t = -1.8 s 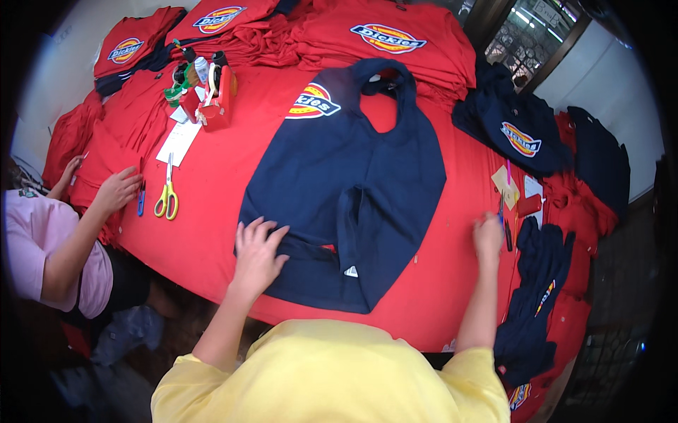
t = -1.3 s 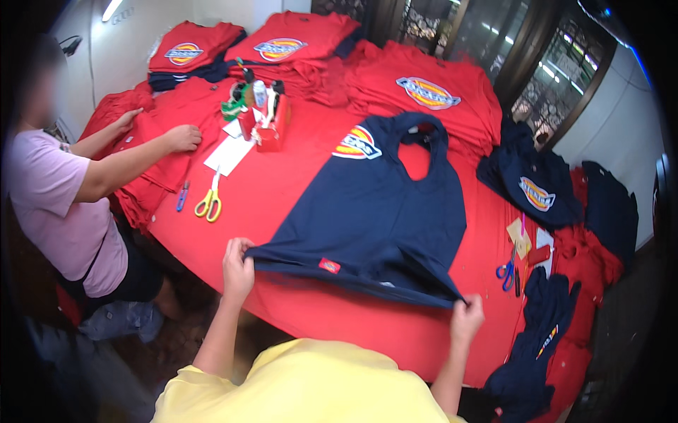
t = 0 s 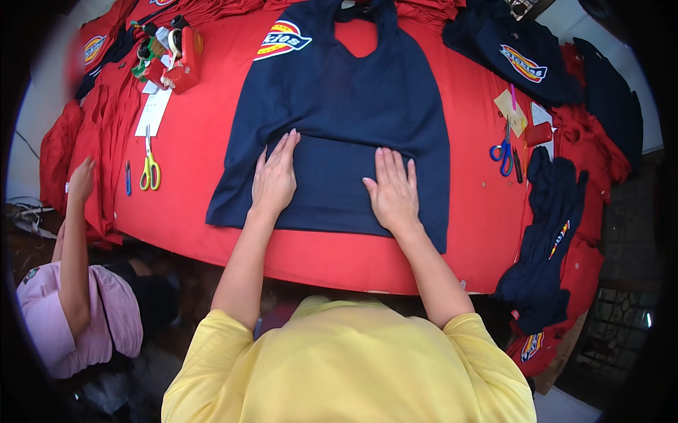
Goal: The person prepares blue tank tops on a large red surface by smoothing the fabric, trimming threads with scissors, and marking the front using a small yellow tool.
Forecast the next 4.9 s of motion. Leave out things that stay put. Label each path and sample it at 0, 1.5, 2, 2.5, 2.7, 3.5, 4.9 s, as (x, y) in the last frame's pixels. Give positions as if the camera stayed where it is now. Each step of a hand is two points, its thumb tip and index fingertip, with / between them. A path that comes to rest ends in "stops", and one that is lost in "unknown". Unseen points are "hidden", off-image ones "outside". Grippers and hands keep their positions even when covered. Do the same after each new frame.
navy Dickies tank top: (334, 132) (348, 140) (350, 143) (363, 125) (359, 123) (351, 128) (366, 119)
small red squeeze bottle: (538, 134) (538, 134) (538, 134) (538, 134) (538, 134) (410, 198) (538, 138)
left hand: (286, 161)/(292, 135) (324, 79)/(323, 62) (333, 193)/(337, 166) (336, 139)/(336, 117) (347, 195)/(346, 162) (346, 208)/(346, 170) (342, 207)/(346, 171)
right hand: (367, 183)/(381, 154) (381, 94)/(387, 74) (371, 214)/(378, 184) (396, 148)/(398, 133) (470, 141)/(478, 128) (423, 181)/(416, 169) (537, 140)/(543, 144)

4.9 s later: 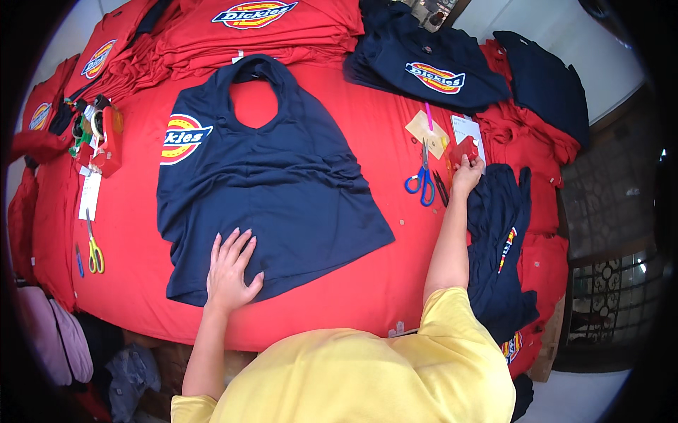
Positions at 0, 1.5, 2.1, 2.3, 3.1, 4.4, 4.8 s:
navy Dickies tank top: (265, 185) (249, 190) hidden hidden (251, 187) (230, 203) (249, 186)
yellow toothbrush: hidden (272, 241) (270, 262) (269, 246) (347, 166) (383, 239) (383, 239)
left hand: (258, 276)/(253, 241) (279, 280)/(256, 231) unknown
right hand: (464, 154)/(472, 155) (288, 234)/(296, 227) (284, 248)/(292, 239) (285, 244)/(293, 235) (342, 189)/(360, 182) (270, 165)/(265, 154) (325, 216)/(328, 192)

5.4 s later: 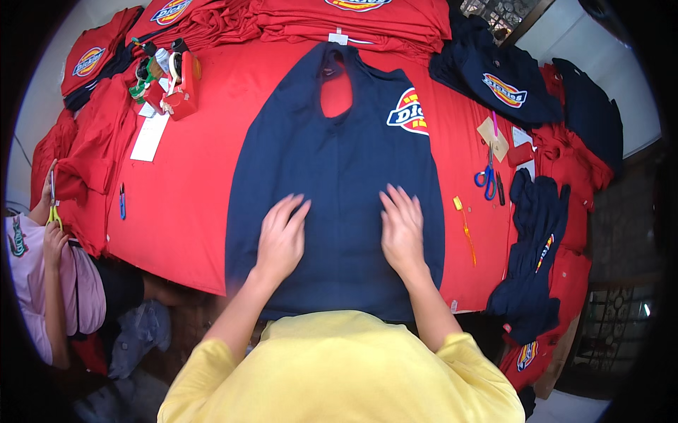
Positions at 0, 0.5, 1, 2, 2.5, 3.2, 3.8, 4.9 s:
navy Dickies tank top: (337, 190) (335, 179) (341, 178) (333, 188) (331, 189) (330, 191) (351, 182) (337, 189)
small red squeeze bottle: (520, 154) (520, 154) (520, 154) (370, 179) (360, 164) (364, 187) (517, 157) (520, 160)
yellow toothbrush: (465, 228) (465, 228) (465, 228) (465, 228) (465, 228) (465, 228) (465, 228) (366, 161)
left hand: (300, 223)/(307, 203) (290, 125)/(291, 107) (314, 141)/(322, 127) (329, 139)/(339, 126) unknown
right hand: (385, 214)/(384, 195) (383, 118)/(382, 104) (483, 167)/(488, 159) (377, 163)/(375, 158) (362, 146)/(364, 148) (362, 173)/(363, 171) (516, 157)/(520, 160) (367, 161)/(373, 158)

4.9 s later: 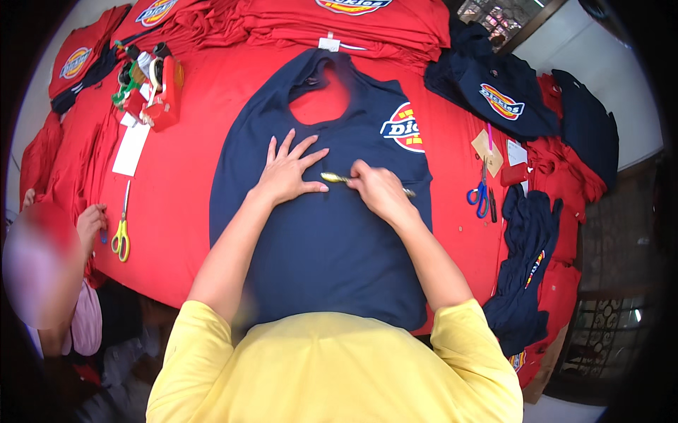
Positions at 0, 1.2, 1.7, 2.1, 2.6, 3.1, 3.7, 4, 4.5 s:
yellow toothbrush: (354, 182) (336, 152) (341, 148) (342, 185) (344, 174) (342, 153) (486, 174) (489, 198) (489, 198)
left hand: (324, 193)/(324, 152) (323, 138)/(310, 131) (322, 138)/(310, 130) (322, 137)/(309, 129) (325, 139)/(315, 130) (323, 139)/(312, 130) (318, 140)/(313, 125) (310, 199)/(306, 174) (308, 256)/(301, 228)
right hand: (355, 178)/(361, 174) (340, 155)/(351, 144) (345, 157)/(354, 149) (347, 186)/(356, 176) (345, 183)/(354, 174) (344, 161)/(355, 156) (483, 183)/(485, 173) (398, 183)/(398, 167) (338, 238)/(344, 211)

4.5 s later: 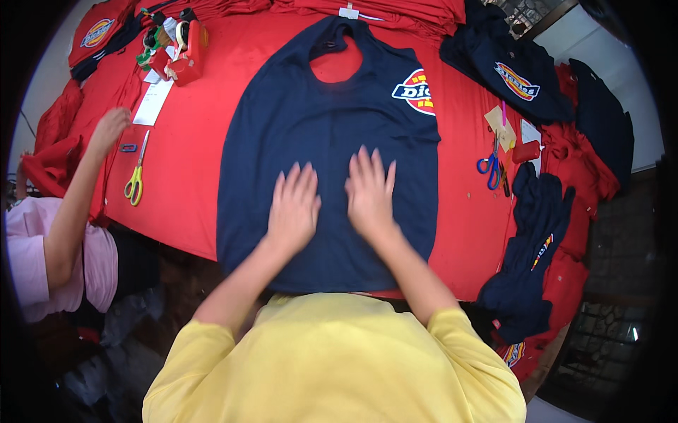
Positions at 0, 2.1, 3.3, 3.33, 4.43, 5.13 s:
navy Dickies tank top: (331, 164) (610, 166) (325, 162) (322, 163) (313, 120) (315, 204)
right hand: (347, 190)/(355, 163) (643, 249)/(643, 235) (432, 151)/(436, 157) (421, 146)/(427, 154) (567, 105)/(560, 92) (525, 119)/(519, 115)

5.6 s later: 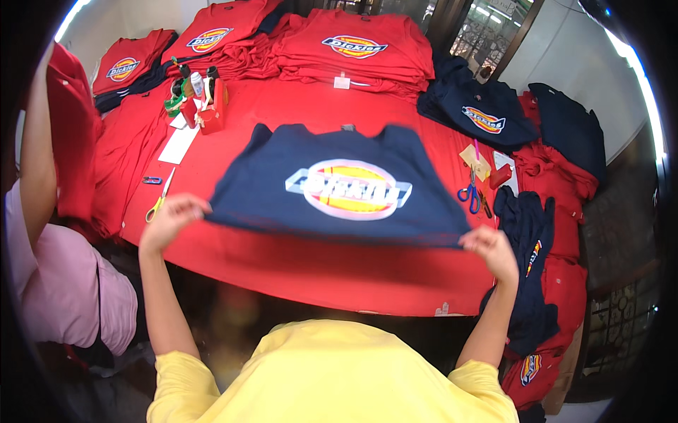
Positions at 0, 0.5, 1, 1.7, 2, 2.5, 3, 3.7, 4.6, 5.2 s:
navy Dickies tank top: (339, 190) (328, 230) (337, 231) (337, 219) (337, 225) (334, 226) (331, 226) (332, 230) (340, 230) (343, 195)
left hand: (200, 213)/(205, 209) (316, 283)/(316, 256) (296, 154)/(289, 147) (321, 160)/(327, 150) (325, 182)/(337, 174) (327, 189)/(343, 182) (314, 172)/(312, 155) (243, 256)/(235, 245) (335, 271)/(335, 259) (214, 148)/(220, 142)
right hand: (466, 246)/(463, 239) (350, 282)/(352, 259) (399, 170)/(397, 161) (379, 164)/(375, 153) (362, 184)/(354, 179) (356, 187)/(353, 181) (344, 192)/(356, 168) (417, 262)/(427, 255) (356, 263)/(354, 250) (474, 184)/(474, 182)

